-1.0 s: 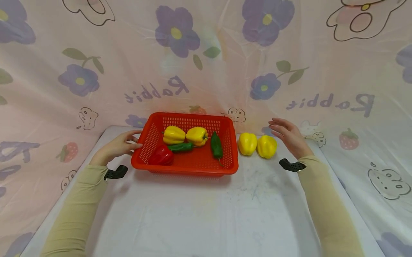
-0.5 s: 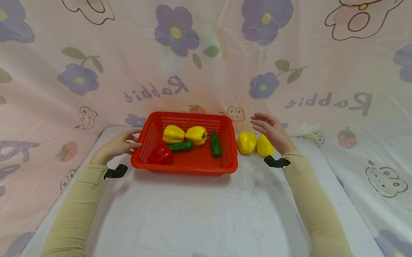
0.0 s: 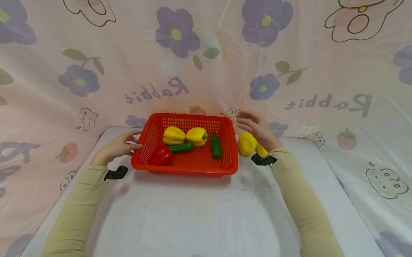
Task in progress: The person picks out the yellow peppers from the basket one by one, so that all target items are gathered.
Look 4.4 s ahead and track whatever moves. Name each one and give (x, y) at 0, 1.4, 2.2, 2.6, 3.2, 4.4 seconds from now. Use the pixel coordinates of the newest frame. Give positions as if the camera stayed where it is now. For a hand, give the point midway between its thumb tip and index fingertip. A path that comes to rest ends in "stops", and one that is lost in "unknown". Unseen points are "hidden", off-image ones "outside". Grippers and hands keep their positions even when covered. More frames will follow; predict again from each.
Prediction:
right hand: (243, 116) (210, 118) (205, 126) (204, 127) (202, 129) (199, 133)

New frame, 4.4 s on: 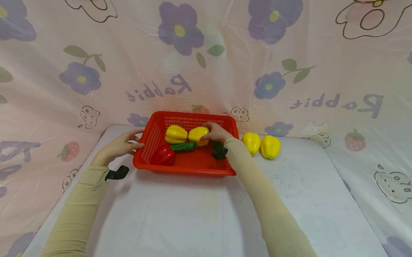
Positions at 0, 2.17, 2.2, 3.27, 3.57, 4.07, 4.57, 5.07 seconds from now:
yellow bell pepper: (199, 136) (199, 137) (199, 137) (206, 133) (209, 132) (213, 133) (221, 134) (230, 132)
right hand: (202, 132) (202, 134) (202, 134) (207, 128) (209, 127) (215, 128) (221, 128) (231, 124)

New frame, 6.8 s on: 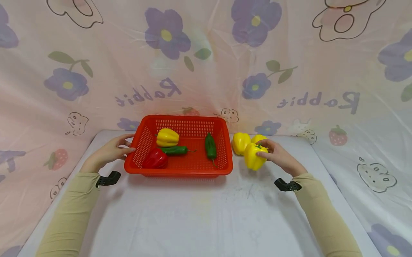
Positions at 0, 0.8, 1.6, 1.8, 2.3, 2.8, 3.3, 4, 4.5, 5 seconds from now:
yellow bell pepper: (256, 156) (249, 168) (247, 169) stops
right hand: (258, 149) (251, 160) (251, 161) (251, 160) (250, 160) (251, 160) (252, 159) (252, 158) (255, 155) (262, 138)

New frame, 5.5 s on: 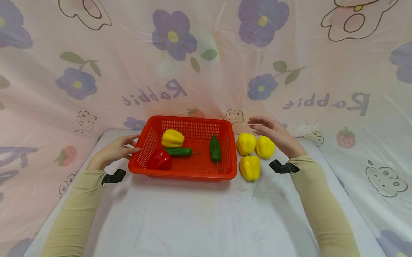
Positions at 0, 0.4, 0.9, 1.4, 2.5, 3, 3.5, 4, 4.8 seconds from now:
right hand: (254, 124) (227, 119) (202, 123) (193, 128) (182, 136) (180, 134) (177, 136) stops

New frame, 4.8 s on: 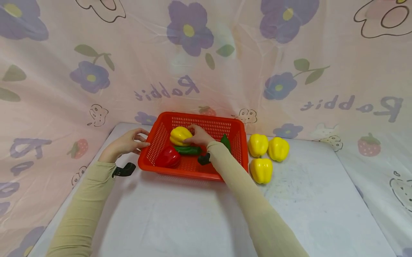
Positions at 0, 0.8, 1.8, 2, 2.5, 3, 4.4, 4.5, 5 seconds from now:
yellow bell pepper: (181, 136) (184, 135) (196, 128) (202, 126) (216, 123) (224, 120) (274, 144) (277, 146) (288, 154)
right hand: (186, 135) (189, 133) (202, 125) (208, 123) (223, 119) (231, 118) (284, 141) (288, 144) (299, 155)

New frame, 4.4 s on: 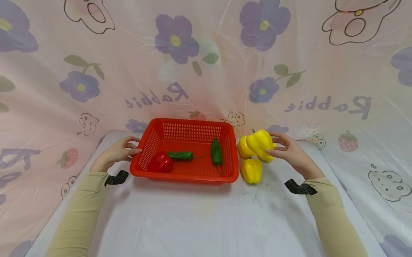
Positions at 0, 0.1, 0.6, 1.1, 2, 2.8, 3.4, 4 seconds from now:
yellow bell pepper: (260, 143) (263, 145) (273, 153) (279, 164) (278, 173) (276, 172) (275, 172) hidden
right hand: (269, 141) (273, 143) (284, 153) (290, 164) (287, 172) (283, 171) (283, 169) unknown

